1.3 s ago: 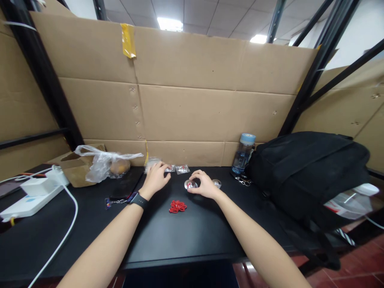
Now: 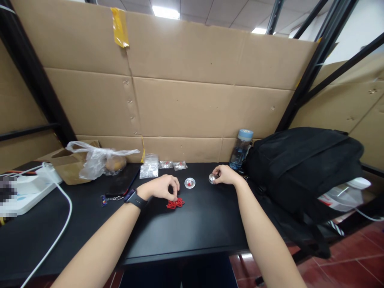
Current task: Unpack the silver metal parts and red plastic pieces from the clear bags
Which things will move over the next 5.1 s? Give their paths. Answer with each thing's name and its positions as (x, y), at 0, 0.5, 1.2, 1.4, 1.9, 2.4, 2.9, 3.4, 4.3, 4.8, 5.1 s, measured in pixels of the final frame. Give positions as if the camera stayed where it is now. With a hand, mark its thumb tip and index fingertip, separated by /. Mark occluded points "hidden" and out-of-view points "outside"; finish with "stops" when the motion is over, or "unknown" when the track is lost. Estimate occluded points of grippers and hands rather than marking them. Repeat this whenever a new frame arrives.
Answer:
round silver metal part: (190, 183) (190, 183) (189, 180) (188, 177) (206, 174) (212, 178) stops
red plastic piece: (190, 184) (190, 184) (189, 180) (187, 177) (181, 193) hidden hidden hidden hidden hidden hidden
left hand: (177, 200)/(177, 199) (181, 182)/(184, 183) (185, 182)/(186, 183) (185, 179)/(185, 181) (178, 191)/(179, 194) (168, 179)/(168, 176) (148, 174)/(155, 163) (148, 165)/(147, 164) (150, 173)/(157, 166) (157, 169)/(161, 165) (174, 175)/(178, 168)
right hand: (214, 183)/(213, 176) (199, 188)/(195, 175) (183, 187)/(182, 182) (183, 187)/(182, 174) (204, 180)/(203, 171) (212, 184)/(210, 176) (210, 182)/(209, 176) stops

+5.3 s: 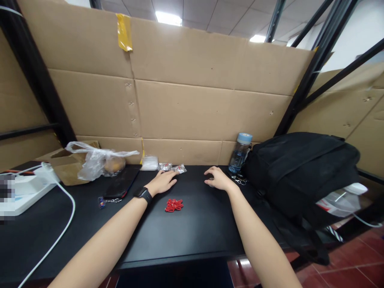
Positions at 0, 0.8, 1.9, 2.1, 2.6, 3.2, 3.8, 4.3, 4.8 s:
small clear parts bag: (179, 170) (192, 181) (194, 169) (193, 165) (188, 169) (148, 162) stops
round silver metal part: hidden (193, 180) (193, 187) stops
round silver metal part: hidden (193, 182) (192, 189) stops
left hand: (176, 180)/(180, 174) (182, 191)/(187, 188) (181, 184)/(186, 173) (185, 184)/(188, 169) (183, 178)/(189, 176) (146, 169)/(151, 166) (156, 173)/(155, 169) (156, 170)/(154, 168) (156, 168)/(155, 166)
right hand: (206, 182)/(204, 175) (197, 173)/(194, 176) (205, 165)/(205, 170) (204, 163)/(206, 165) (194, 171)/(197, 165) (193, 172)/(194, 169) (192, 177)/(192, 172) (193, 184)/(190, 179) (196, 195)/(188, 187)

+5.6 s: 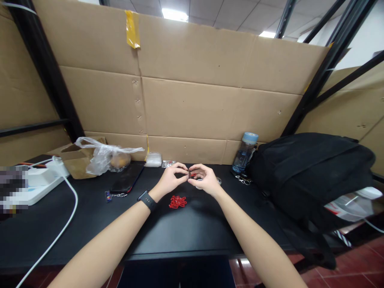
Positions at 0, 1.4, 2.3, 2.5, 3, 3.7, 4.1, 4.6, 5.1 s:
small clear parts bag: (168, 164) (168, 164) (168, 164) (168, 164) (168, 164) (168, 164) (170, 164) (183, 170) (190, 177)
round silver metal part: hidden (200, 184) (196, 187) (212, 175) (216, 180) stops
red plastic piece: hidden (201, 184) (184, 184) (187, 192) (185, 200) hidden hidden hidden hidden
left hand: (189, 176)/(190, 176) (182, 186)/(186, 186) (185, 178)/(185, 181) (188, 186)/(187, 188) (187, 199)/(183, 199) (174, 182)/(176, 178) (176, 176)/(176, 168) (183, 181)/(185, 171) (182, 182)/(191, 178)
right hand: (189, 182)/(190, 170) (206, 187)/(201, 184) (202, 188)/(198, 185) (212, 174)/(211, 171) (217, 177)/(216, 176) (216, 185)/(214, 178) (213, 175)/(212, 170) (194, 183)/(191, 179) (195, 181)/(191, 176)

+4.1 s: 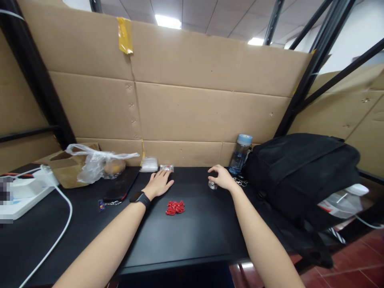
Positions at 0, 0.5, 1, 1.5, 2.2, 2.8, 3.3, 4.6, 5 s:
small clear parts bag: (166, 168) (179, 174) (186, 180) (186, 179) (185, 178) (182, 175) (189, 176) (182, 165) (148, 157)
left hand: (173, 180)/(173, 172) (180, 185)/(181, 175) (178, 186)/(187, 182) (175, 186)/(182, 181) (179, 190)/(186, 186) (178, 189)/(187, 181) (177, 191)/(185, 186) (179, 177)/(186, 175) (149, 166)/(153, 164)
right hand: (209, 177)/(208, 172) (191, 187)/(187, 182) (192, 185)/(187, 180) (188, 183)/(188, 182) (194, 178)/(190, 180) (188, 181)/(186, 180) (195, 173)/(192, 176) (190, 169)/(192, 172) (175, 216)/(168, 198)

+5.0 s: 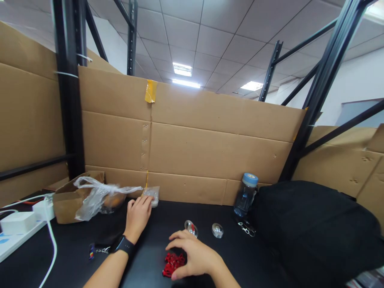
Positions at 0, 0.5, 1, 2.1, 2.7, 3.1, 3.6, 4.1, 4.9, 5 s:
round silver metal part: (191, 229) (189, 227) (190, 230) (192, 224) (193, 226) (190, 222) (190, 225) (199, 214) (217, 228) (218, 229)
red plastic piece: hidden hidden hidden (185, 221) (184, 222) (188, 218) (187, 223) (177, 239) (176, 255) hidden
left hand: (149, 203)/(154, 199) (153, 212)/(156, 204) (167, 217)/(173, 214) (187, 228)/(184, 214) (183, 220)/(183, 221) (187, 225)/(186, 223) (183, 227)/(182, 224) (171, 238)/(177, 239) (176, 246)/(179, 247) (177, 242)/(178, 244)
right hand: (173, 282)/(166, 251) (191, 233)/(185, 220) (191, 237)/(185, 222) (185, 226)/(187, 220) (183, 233)/(183, 214) (182, 224)/(190, 224) (180, 231)/(182, 216) (197, 224)/(196, 209) (218, 234)/(215, 223) (213, 230)/(210, 217)

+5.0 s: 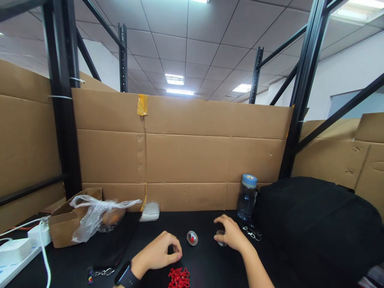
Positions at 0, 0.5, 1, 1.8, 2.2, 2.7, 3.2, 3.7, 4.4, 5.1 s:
round silver metal part: (192, 238) (192, 238) (188, 246) (220, 234) (221, 237) hidden hidden hidden hidden hidden
red plastic piece: (192, 238) (192, 240) (189, 252) (180, 267) stops
left hand: (180, 256)/(181, 258) (180, 237)/(186, 237) (184, 250)/(185, 250) (174, 270)/(181, 267) (177, 262)/(180, 263) (179, 240)/(181, 239) (172, 243)/(175, 235) (169, 247)/(173, 237) (169, 248)/(173, 237) (169, 247)/(172, 233)
right hand: (217, 238)/(213, 225) (192, 234)/(187, 237) (186, 244)/(183, 244) (222, 229)/(218, 230) (221, 230)/(219, 229) (220, 247)/(215, 229) (217, 241)/(217, 224) (216, 238)/(218, 220) (216, 236)/(217, 217) (216, 241)/(218, 222)

